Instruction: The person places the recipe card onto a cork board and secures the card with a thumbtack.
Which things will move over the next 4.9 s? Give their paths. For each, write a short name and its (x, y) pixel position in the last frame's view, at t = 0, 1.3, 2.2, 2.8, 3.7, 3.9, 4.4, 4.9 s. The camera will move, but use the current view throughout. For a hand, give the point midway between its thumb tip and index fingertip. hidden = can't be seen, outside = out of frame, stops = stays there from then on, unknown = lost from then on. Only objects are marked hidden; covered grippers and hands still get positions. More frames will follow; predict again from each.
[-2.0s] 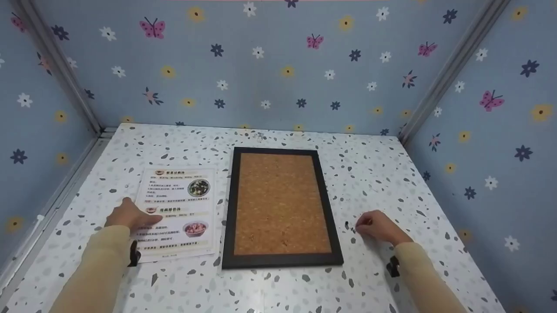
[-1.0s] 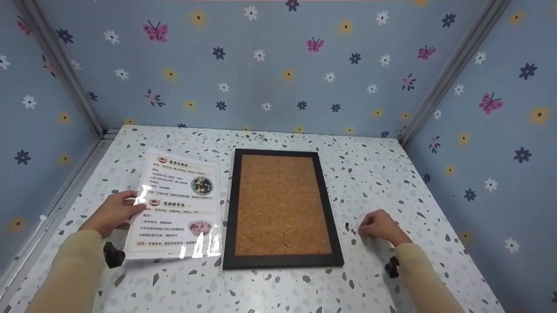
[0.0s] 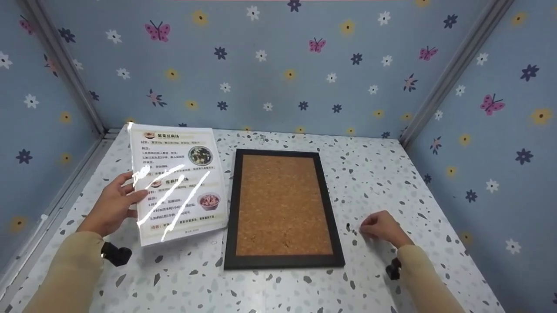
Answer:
laminated recipe card: (178, 181) (235, 189) (279, 201) (283, 202) stops
blue thumbtack: hidden hidden hidden hidden (334, 224) (330, 225) (322, 228) (320, 229)
left hand: (141, 177) (196, 183) (245, 191) (249, 193) (262, 208) stops
right hand: (355, 224) (355, 223) (354, 223) (352, 222) (328, 220) (322, 222) (315, 224) (314, 225)

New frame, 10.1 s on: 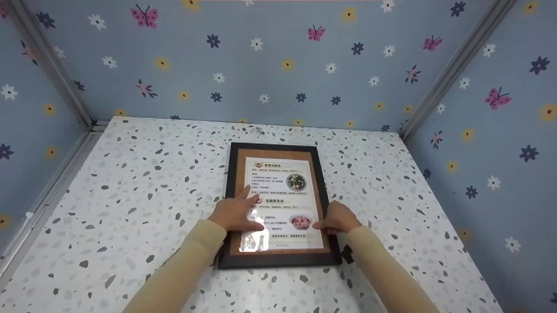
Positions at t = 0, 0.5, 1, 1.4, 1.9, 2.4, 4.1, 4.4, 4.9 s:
left hand: (256, 207) (256, 207) (254, 205) (249, 201) stops
right hand: (312, 222) (327, 210) (345, 225) (346, 227) (348, 224) (334, 212) (240, 228) stops

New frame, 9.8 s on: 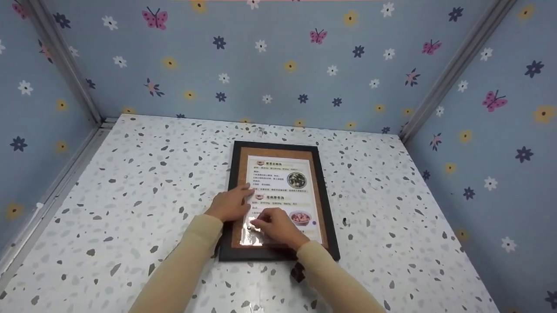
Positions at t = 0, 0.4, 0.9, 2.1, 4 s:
right hand: (249, 220) (280, 210) (333, 206) (344, 219) (303, 166)

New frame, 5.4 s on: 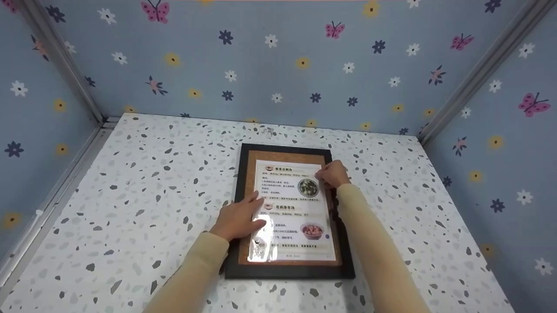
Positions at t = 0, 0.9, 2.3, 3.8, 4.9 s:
right hand: (310, 172) (312, 171) (311, 172) (314, 173) (325, 186)

